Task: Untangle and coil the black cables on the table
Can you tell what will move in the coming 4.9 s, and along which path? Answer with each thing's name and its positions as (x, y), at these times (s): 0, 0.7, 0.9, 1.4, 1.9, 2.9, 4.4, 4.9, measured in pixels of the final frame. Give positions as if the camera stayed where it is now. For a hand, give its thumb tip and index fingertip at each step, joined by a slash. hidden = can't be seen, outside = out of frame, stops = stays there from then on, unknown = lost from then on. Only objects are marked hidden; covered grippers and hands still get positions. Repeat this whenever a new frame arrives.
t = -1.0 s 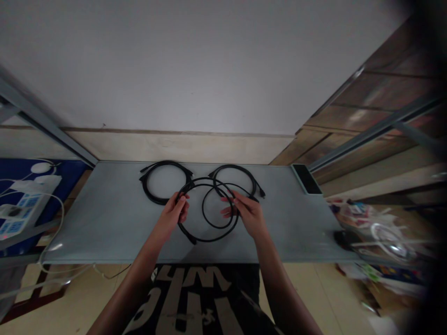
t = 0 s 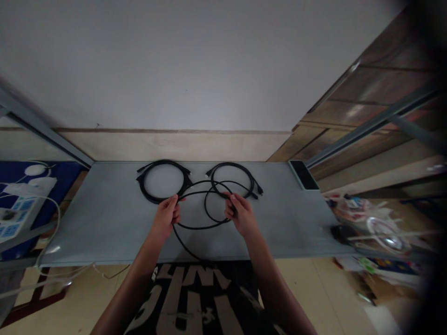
thick black cable: (203, 207) (200, 210) (205, 212) (222, 211) (200, 208) (201, 210) (201, 213) (190, 206)
left hand: (179, 195)/(183, 201) (174, 195)/(173, 210) (194, 200)/(187, 210) (206, 201)/(202, 202) (191, 200)/(190, 201) (170, 209)/(179, 195) (175, 212)/(180, 202) (162, 201)/(159, 208)
right hand: (231, 196)/(225, 195) (218, 199)/(217, 188) (223, 199)/(222, 187) (235, 201)/(233, 193) (224, 197)/(223, 179) (228, 197)/(234, 203) (235, 203)/(232, 184) (217, 203)/(220, 207)

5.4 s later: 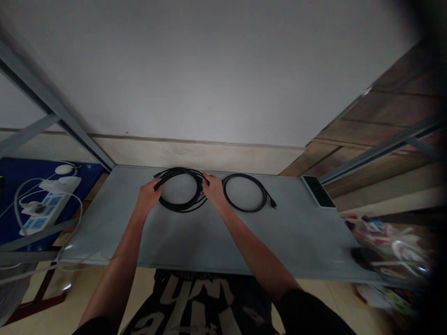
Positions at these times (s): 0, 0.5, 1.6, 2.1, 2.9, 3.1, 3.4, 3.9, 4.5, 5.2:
thin black cable: (245, 193) (245, 193) (246, 198) (236, 217) (250, 252) (252, 256) (250, 247) (246, 243) (243, 234) (228, 223)
left hand: (163, 185)/(165, 179) (161, 178)/(161, 174) (186, 215)/(184, 204) (213, 222)/(215, 219) (188, 271)/(193, 272) (186, 263)/(190, 262) (178, 225)/(180, 222) (184, 229)/(186, 223) (178, 222)/(178, 226) (180, 211)/(181, 226)
right hand: (204, 180)/(201, 173) (196, 178)/(193, 175) (260, 186)/(257, 184) (246, 218)/(242, 216) (254, 250)/(248, 251) (250, 241)/(243, 240) (259, 236)/(251, 230) (250, 220)/(244, 216) (256, 217)/(246, 207) (217, 255)/(210, 259)

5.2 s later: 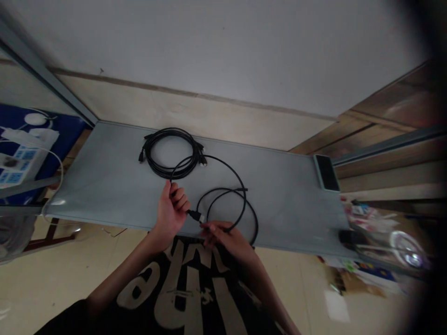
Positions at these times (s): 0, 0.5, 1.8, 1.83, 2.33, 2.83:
left hand: (171, 179)/(171, 194) (172, 192)/(177, 213) (187, 175)/(187, 185) (187, 174)/(187, 185) (153, 171)/(151, 181) (174, 187)/(174, 184)
right hand: (208, 226)/(200, 228) (217, 206)/(211, 205) (239, 203)/(235, 200) (235, 202)/(233, 199) (245, 193)/(243, 196) (241, 182)/(238, 187)

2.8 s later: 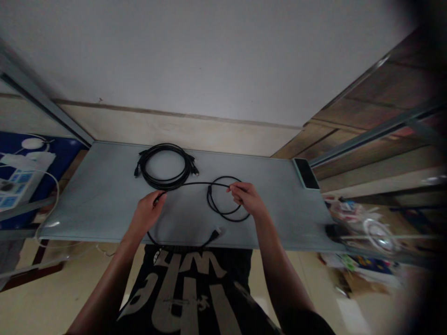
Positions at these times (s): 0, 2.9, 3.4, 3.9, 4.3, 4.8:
thin black cable: (211, 201) (210, 202) (208, 201) (216, 208) (222, 220) (209, 208)
right hand: (230, 187)/(228, 192) (237, 194)/(240, 180) (241, 184)/(241, 181) (248, 193)/(244, 186) (249, 207)/(238, 204) (306, 170)/(312, 169)

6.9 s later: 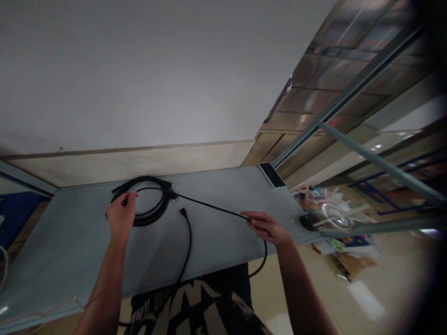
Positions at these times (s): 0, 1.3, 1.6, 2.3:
thin black cable: (196, 208) (190, 231) (189, 225) (193, 205)
right hand: (251, 222)/(241, 214) (265, 289)/(280, 314) (277, 282)/(290, 316) (226, 244)/(223, 245)

